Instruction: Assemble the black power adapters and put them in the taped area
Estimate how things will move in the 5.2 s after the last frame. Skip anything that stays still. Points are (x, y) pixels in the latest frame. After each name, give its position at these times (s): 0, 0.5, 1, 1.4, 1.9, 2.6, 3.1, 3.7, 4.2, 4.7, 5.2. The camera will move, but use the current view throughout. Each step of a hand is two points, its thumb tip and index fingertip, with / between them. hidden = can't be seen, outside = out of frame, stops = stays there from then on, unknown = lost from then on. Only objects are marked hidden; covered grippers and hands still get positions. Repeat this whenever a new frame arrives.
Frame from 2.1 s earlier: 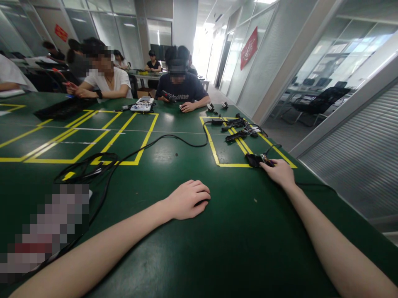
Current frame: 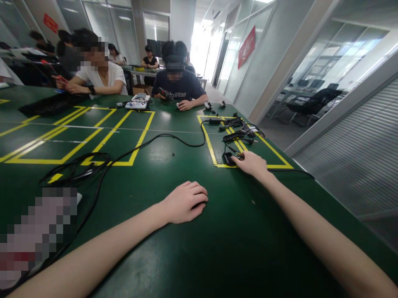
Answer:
green circuit board with black power cord: (239, 156) (241, 155) (194, 195) (202, 206) (211, 190) (196, 193) (194, 185) (196, 184) (195, 184) (196, 183) (196, 180)
black adapter top shell: (228, 159) (228, 160) (211, 172) (187, 189) (189, 182) (193, 173) stops
black adapter bottom shell: (190, 220) (190, 220) (190, 220) (190, 220) (190, 220) (190, 220) (198, 198) stops
left hand: (203, 207)/(205, 207) (203, 207)/(204, 207) (200, 194)/(202, 194) (198, 207)/(203, 183) (196, 216)/(196, 196) (183, 198)/(189, 188) (182, 188)/(184, 180) (184, 187)/(187, 177) (187, 192)/(185, 179) (185, 185)/(185, 175) (186, 183)/(183, 183)
right hand: (231, 158)/(238, 161) (229, 158)/(237, 160) (190, 202)/(192, 198) (191, 217)/(192, 208) (200, 197)/(203, 190) (191, 212)/(190, 189) (196, 194)/(198, 175) (206, 189)/(205, 184) (199, 197)/(202, 186) (205, 188)/(202, 185) (207, 182)/(204, 182)

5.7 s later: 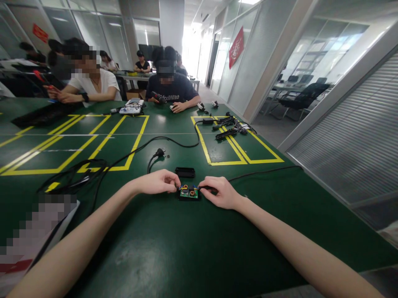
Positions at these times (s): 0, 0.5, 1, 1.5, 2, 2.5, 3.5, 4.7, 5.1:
left hand: (175, 195)/(177, 195) (176, 196)/(177, 196) (178, 193)/(176, 191) (175, 191)/(174, 193) (173, 189)/(174, 193) (185, 197)/(184, 174) (184, 191)/(186, 179) (177, 184)/(179, 175) (177, 184)/(178, 176)
right hand: (200, 192)/(198, 193) (198, 188)/(194, 189) (196, 196)/(194, 189) (195, 194)/(193, 187) (194, 194)/(192, 187) (194, 194)/(192, 187) (198, 187)/(189, 185) (198, 187)/(191, 173) (199, 187)/(191, 174)

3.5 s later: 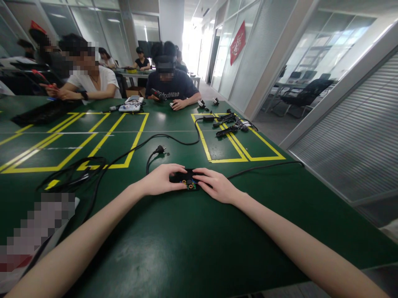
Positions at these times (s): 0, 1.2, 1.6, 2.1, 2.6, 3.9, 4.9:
black adapter top shell: (185, 175) (188, 175) (188, 175) (188, 176) (188, 176) (189, 182) (189, 184)
left hand: (184, 188)/(186, 176) (177, 182)/(179, 173) (177, 182)/(178, 174) (177, 183)/(178, 174) (177, 184)/(179, 176) (182, 183)/(182, 179) (177, 196)/(182, 187)
right hand: (198, 185)/(189, 182) (198, 184)/(191, 170) (199, 184)/(191, 171) (198, 184)/(191, 172) (199, 185)/(191, 173) (198, 191)/(191, 184) (195, 193)/(187, 182)

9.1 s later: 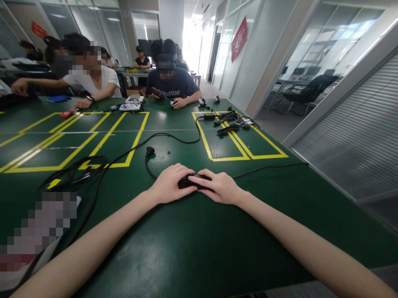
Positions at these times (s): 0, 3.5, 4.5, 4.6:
black adapter bottom shell: (190, 185) hidden (192, 198) (198, 202)
left hand: (193, 188)/(191, 180) (191, 189)/(190, 192) (197, 202)/(190, 187) (196, 200)/(192, 182)

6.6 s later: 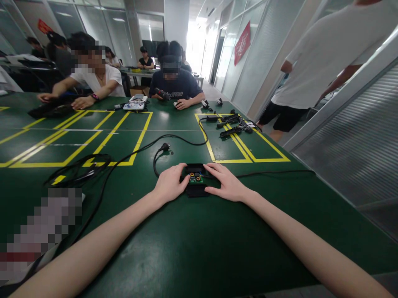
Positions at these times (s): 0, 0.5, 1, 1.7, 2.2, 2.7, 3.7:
left hand: (185, 177)/(185, 170) (186, 176)/(187, 173) (186, 176)/(187, 175) (186, 175)/(184, 177) (181, 183)/(180, 183) (182, 187)/(180, 186) (184, 186)/(181, 185)
right hand: (202, 191)/(199, 167) (201, 193)/(197, 169) (199, 200)/(202, 197) (207, 179)/(206, 178) (210, 184)/(208, 185) (210, 187)/(207, 187) (207, 184)/(203, 183)

